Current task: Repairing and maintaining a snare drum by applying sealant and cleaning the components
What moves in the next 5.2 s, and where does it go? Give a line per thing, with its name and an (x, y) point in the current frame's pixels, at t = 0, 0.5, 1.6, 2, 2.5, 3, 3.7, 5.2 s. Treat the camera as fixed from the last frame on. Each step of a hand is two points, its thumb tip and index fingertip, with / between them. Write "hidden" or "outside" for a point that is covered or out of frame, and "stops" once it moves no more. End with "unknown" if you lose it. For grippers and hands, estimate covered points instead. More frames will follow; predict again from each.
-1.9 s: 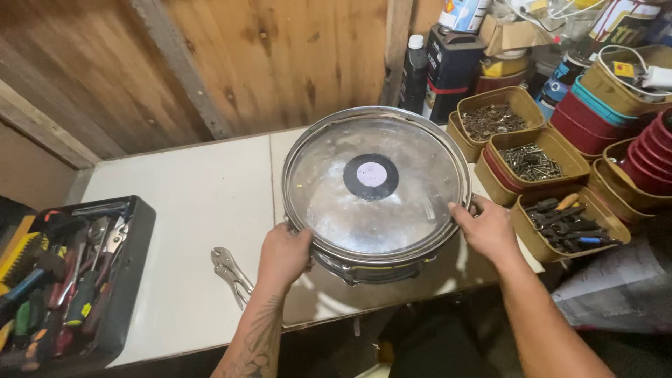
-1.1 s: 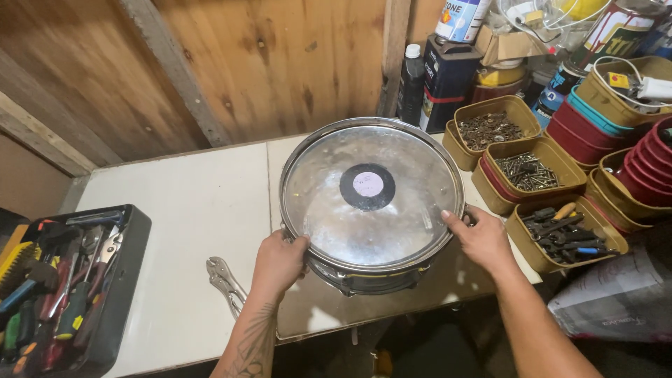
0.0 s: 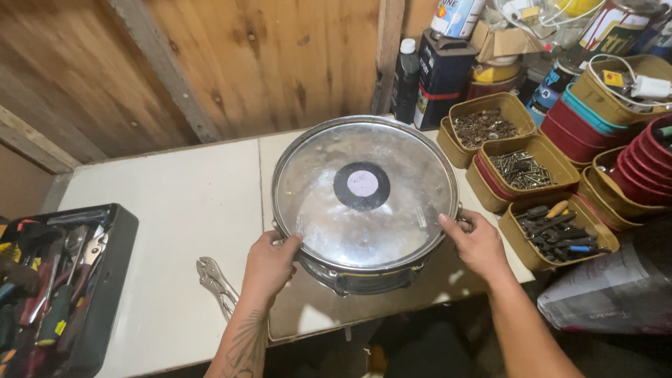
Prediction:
left hand: (299, 238)/(285, 241) (313, 245)/(310, 272) (319, 250)/(317, 268) (319, 249)/(317, 270) (364, 286)/(355, 264) (353, 278)/(360, 268) (303, 257)/(290, 240) (286, 306)/(290, 300)
right hand: (443, 217)/(455, 222) (425, 239)/(435, 269) (424, 240)/(435, 261) (425, 240)/(435, 262) (411, 279)/(419, 250) (410, 272)/(412, 257) (402, 298)/(434, 272) (437, 290)/(428, 283)

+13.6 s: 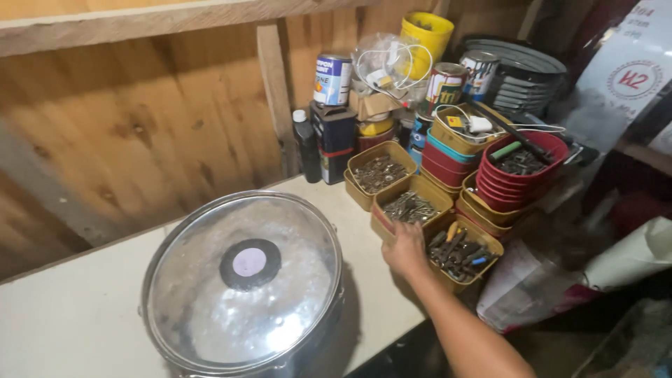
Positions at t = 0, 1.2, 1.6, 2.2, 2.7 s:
stacked tan tub of silver screws: (412, 210) (377, 275) stops
right hand: (384, 246)/(392, 226) (392, 320)/(395, 307) (393, 318)/(397, 302) (393, 320)/(403, 298) (397, 320)/(409, 292)

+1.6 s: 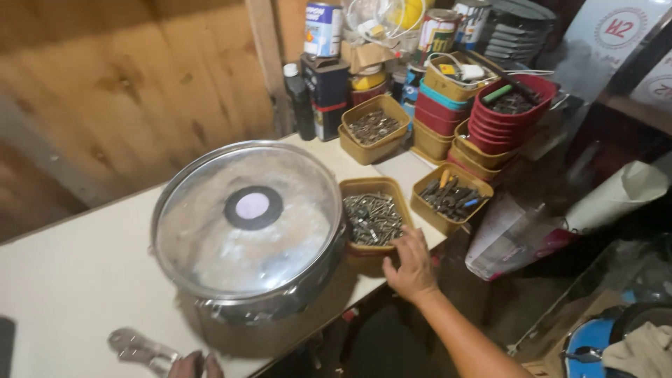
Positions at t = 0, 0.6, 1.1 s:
left hand: (209, 353)/(201, 352) (205, 365)/(200, 362) (200, 368)/(193, 361)
right hand: (388, 257)/(391, 243) (388, 260)/(397, 239) (392, 261)/(403, 233)

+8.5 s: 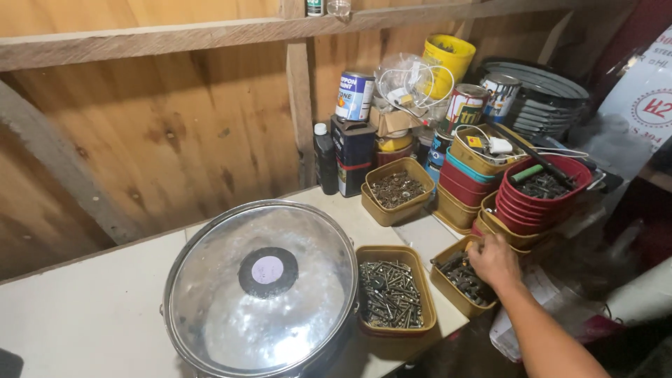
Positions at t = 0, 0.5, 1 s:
small metal drum key: (478, 246) (314, 270) (277, 276)
right hand: (475, 247)/(483, 246) (309, 277)/(316, 269) (397, 271)/(399, 262)

